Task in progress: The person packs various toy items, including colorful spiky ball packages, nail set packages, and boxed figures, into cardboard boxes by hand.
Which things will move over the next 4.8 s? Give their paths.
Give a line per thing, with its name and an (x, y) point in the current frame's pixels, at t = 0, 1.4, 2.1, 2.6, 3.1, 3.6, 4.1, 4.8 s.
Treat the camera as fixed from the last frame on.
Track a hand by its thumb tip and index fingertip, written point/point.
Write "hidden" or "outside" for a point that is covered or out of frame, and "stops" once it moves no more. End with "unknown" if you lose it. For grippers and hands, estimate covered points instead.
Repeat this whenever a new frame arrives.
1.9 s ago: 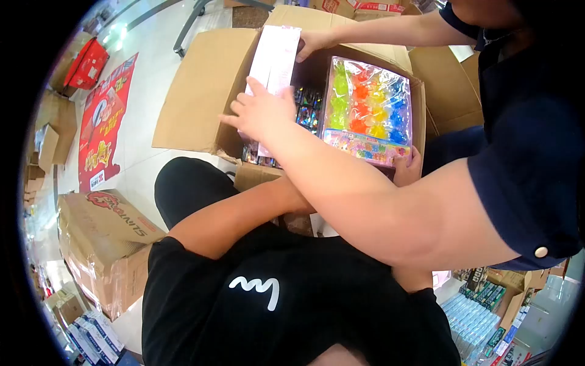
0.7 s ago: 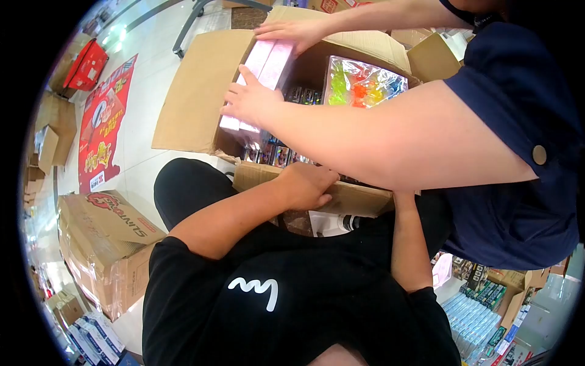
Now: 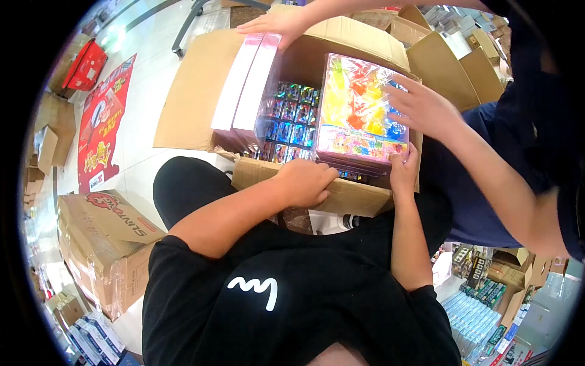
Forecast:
colorful spiky ball packages: (364, 112) (366, 115) (364, 108) (397, 135) (358, 120) (364, 119) (366, 120) (365, 111)
left hand: (325, 193)/(327, 178) (316, 127)/(313, 126) (306, 132)/(304, 133) (324, 150)/(319, 144) (315, 140)/(307, 137) (327, 139)/(315, 138) (328, 143)/(314, 135) (332, 146)/(324, 141)
right hand: (395, 153)/(405, 143) (375, 157)/(390, 143) (372, 145)/(383, 138) (435, 187)/(442, 174) (419, 241)/(417, 236) (503, 314)/(501, 308) (467, 254)/(469, 237) (393, 198)/(392, 189)

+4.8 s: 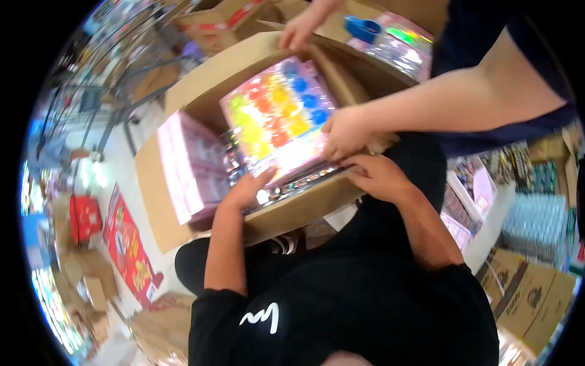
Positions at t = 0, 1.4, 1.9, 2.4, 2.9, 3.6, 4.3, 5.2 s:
colorful spiky ball packages: (279, 117) (293, 110) (291, 123) (275, 102) stops
pink nail set package: (454, 231) (454, 231) (454, 231) (454, 231) (454, 231) (454, 231) (454, 231) (441, 247)
left hand: (273, 168)/(272, 164) (272, 167)/(262, 166) (266, 167)/(253, 138) (229, 136)/(225, 125) (208, 124)/(206, 119) (223, 138)/(230, 135) (256, 170)/(252, 150) (252, 171)/(245, 151)
right hand: (351, 176)/(348, 167) (356, 176)/(359, 168) (360, 214)/(361, 178) (372, 256)/(372, 238) (362, 248)/(361, 227) (361, 248)/(359, 226) (475, 227)/(475, 222) (429, 259)/(423, 258)

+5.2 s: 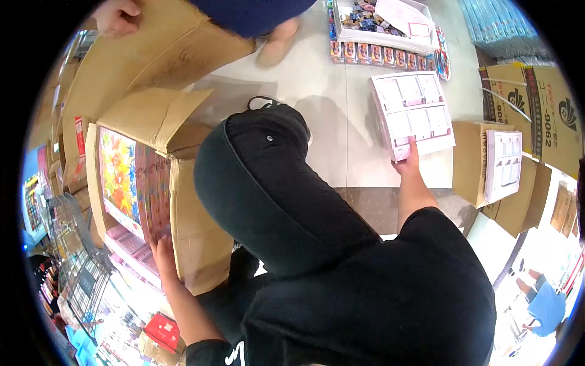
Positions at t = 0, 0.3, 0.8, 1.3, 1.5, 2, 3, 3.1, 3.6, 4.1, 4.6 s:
pink nail set package: (413, 114) (424, 112) outside (111, 251) (117, 239) (127, 240) (125, 234) stops
left hand: (163, 239)/(153, 227) (148, 246)/(147, 241) (132, 276)/(133, 256) (134, 294)/(131, 277) (141, 274)/(133, 269) (142, 269)/(142, 253) (150, 258)/(128, 259) (150, 258)/(129, 259) (148, 262)/(129, 262) stops
right hand: (409, 138)/(403, 139) (429, 139)/(424, 134) (528, 153)/(496, 107) (91, 263)/(97, 244) (99, 258)/(105, 236) (139, 276)/(126, 251) (183, 198)/(174, 193) (180, 201)/(172, 195) (123, 192)/(126, 148) (145, 167)/(138, 123) (125, 116)/(138, 113)

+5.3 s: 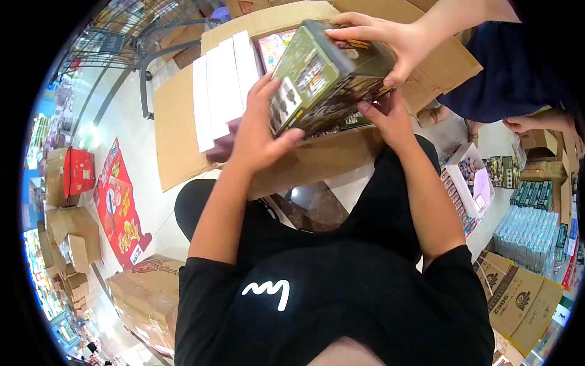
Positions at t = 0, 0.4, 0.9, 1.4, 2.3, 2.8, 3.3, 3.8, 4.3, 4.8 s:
pink nail set package: (443, 231) (443, 231) (443, 231) (443, 231) (443, 231) (443, 231) (432, 228) (426, 232) (424, 233) (477, 221)
dark green military figure box: (329, 81) (328, 74) (310, 87) (309, 119) (309, 118) (301, 121) stops
left hand: (300, 132)/(275, 79) (311, 122)/(272, 77) (301, 113)/(266, 70) (283, 127)/(276, 110) (222, 132)/(224, 91) (230, 116)/(239, 92) (263, 103)/(248, 78) (251, 105)/(238, 78) (251, 105)/(242, 77) (250, 105)/(243, 80)
right hand: (359, 104)/(377, 76) (364, 92)/(379, 70) (351, 104)/(365, 73) (329, 145)/(330, 121) (334, 161)/(323, 130) (336, 172)/(331, 144) (401, 226)/(400, 227) (384, 249)/(382, 251) (408, 252)/(405, 254) (508, 253)/(514, 239)

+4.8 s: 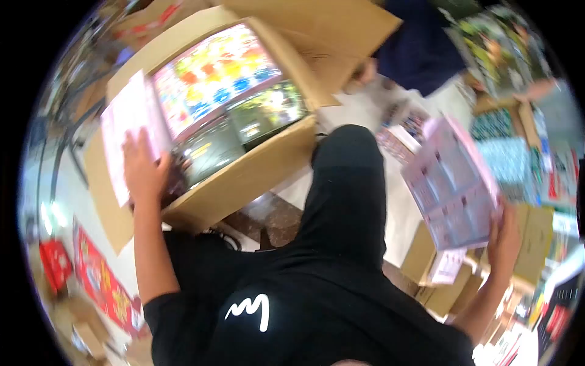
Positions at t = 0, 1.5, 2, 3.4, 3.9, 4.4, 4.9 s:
pink nail set package: (452, 185) (201, 79) (203, 87) (230, 83) (239, 88) (188, 84) (184, 74)
dark green military figure box: hidden (269, 19) (269, 19) (220, 33) (229, 34) (233, 13) outside
left hand: (159, 152)/(142, 128) (174, 147)/(143, 134) (168, 149)/(139, 137) (182, 94)/(160, 115) (185, 86)/(164, 95) (163, 78)/(155, 75) (144, 164)/(116, 131)
right hand: (499, 216)/(502, 198) (272, 81)/(276, 61) (287, 60)/(277, 61) (255, 22)/(254, 34) (302, 21)/(281, 31) (321, 8)/(280, 18) (336, 5)/(301, 11)

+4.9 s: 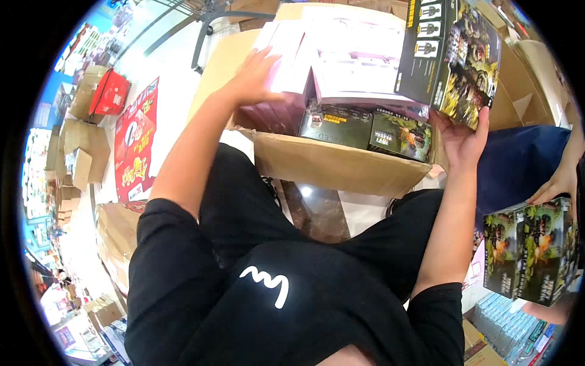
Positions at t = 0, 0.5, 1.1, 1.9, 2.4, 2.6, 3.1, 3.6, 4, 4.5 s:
dark green military figure box: (450, 59) (425, 70) (429, 69) (429, 78) (439, 86) (437, 89) (441, 92) (441, 93) (441, 89) (328, 78)
left hand: (281, 94)/(280, 53) (257, 102)/(264, 75) (266, 101)/(277, 68) (284, 96)/(301, 68) (268, 99)/(292, 67) (268, 95)/(284, 63) (265, 96)/(282, 62) (266, 93)/(263, 62) (296, 86)/(290, 74) (267, 158)/(262, 139)
right hand: (486, 109)/(463, 93) (460, 100)/(440, 97) (464, 100)/(445, 97) (467, 110)/(449, 106) (481, 120)/(460, 114) (479, 141)/(462, 129) (478, 128)/(456, 127) (480, 124)/(456, 125) (482, 123)/(461, 121) (369, 65)/(365, 23)

